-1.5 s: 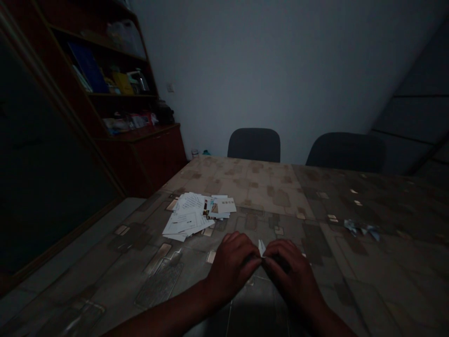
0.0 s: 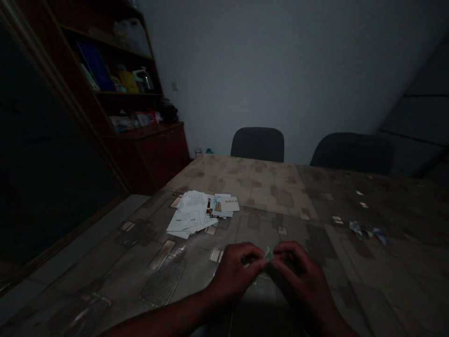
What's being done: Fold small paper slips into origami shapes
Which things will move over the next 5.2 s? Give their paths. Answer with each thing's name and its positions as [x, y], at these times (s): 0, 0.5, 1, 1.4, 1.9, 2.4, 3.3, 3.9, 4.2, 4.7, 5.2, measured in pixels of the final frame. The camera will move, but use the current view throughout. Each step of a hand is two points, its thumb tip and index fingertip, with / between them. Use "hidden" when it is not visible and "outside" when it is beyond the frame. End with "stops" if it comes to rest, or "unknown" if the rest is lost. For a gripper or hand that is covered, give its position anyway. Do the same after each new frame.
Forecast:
small folded paper slip: [268, 256] [268, 255] [269, 256] [268, 256] [269, 256] [271, 260] [270, 267] [269, 269] [269, 270] [268, 273] [268, 276]
left hand: [264, 263]/[265, 269] [266, 264]/[264, 271] [268, 262]/[266, 262] [265, 257]/[269, 258] [268, 258]/[268, 248] [266, 261]/[267, 258] [273, 268]/[273, 260] [266, 268]/[271, 258] [266, 269]/[272, 260] [268, 267]/[269, 266] [270, 264]/[268, 267]
right hand: [273, 260]/[275, 259] [273, 261]/[275, 259] [275, 262]/[276, 263] [274, 263]/[275, 268] [274, 263]/[275, 264] [276, 266]/[277, 269] [277, 275]/[280, 278] [273, 277]/[279, 279] stops

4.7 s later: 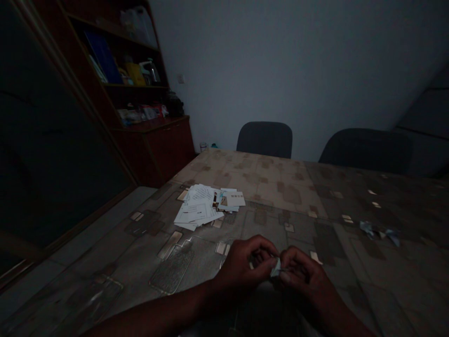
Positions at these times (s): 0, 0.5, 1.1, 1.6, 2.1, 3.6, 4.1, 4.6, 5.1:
small folded paper slip: [276, 268] [275, 271] [274, 269] [274, 268] [274, 267] [274, 265] [281, 258] [281, 263] [280, 265]

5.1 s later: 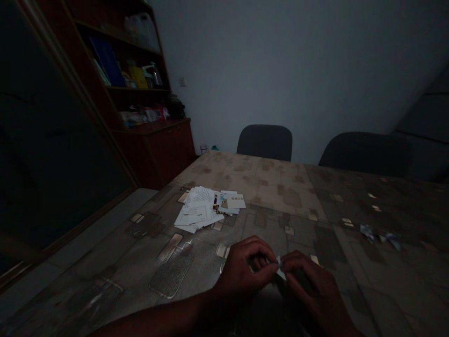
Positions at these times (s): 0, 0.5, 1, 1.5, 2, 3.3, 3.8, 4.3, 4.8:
left hand: [275, 268]/[275, 269] [276, 266]/[274, 265] [272, 260]/[273, 262] [275, 266]/[277, 261] [273, 263]/[273, 261] [278, 269]/[278, 267] [274, 264]/[283, 265] [270, 261]/[276, 265] [271, 272]/[274, 263]

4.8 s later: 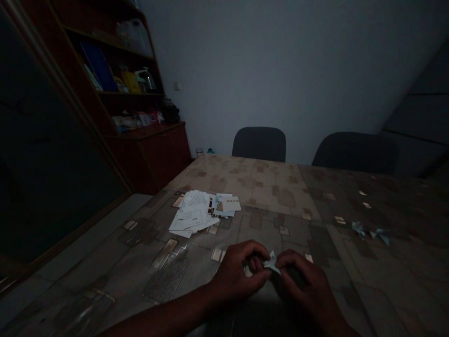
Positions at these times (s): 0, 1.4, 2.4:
left hand: [266, 273]/[269, 264] [263, 265]/[265, 270] [263, 267]/[267, 257]
right hand: [280, 269]/[278, 276] [274, 262]/[275, 283] [271, 266]/[276, 277]

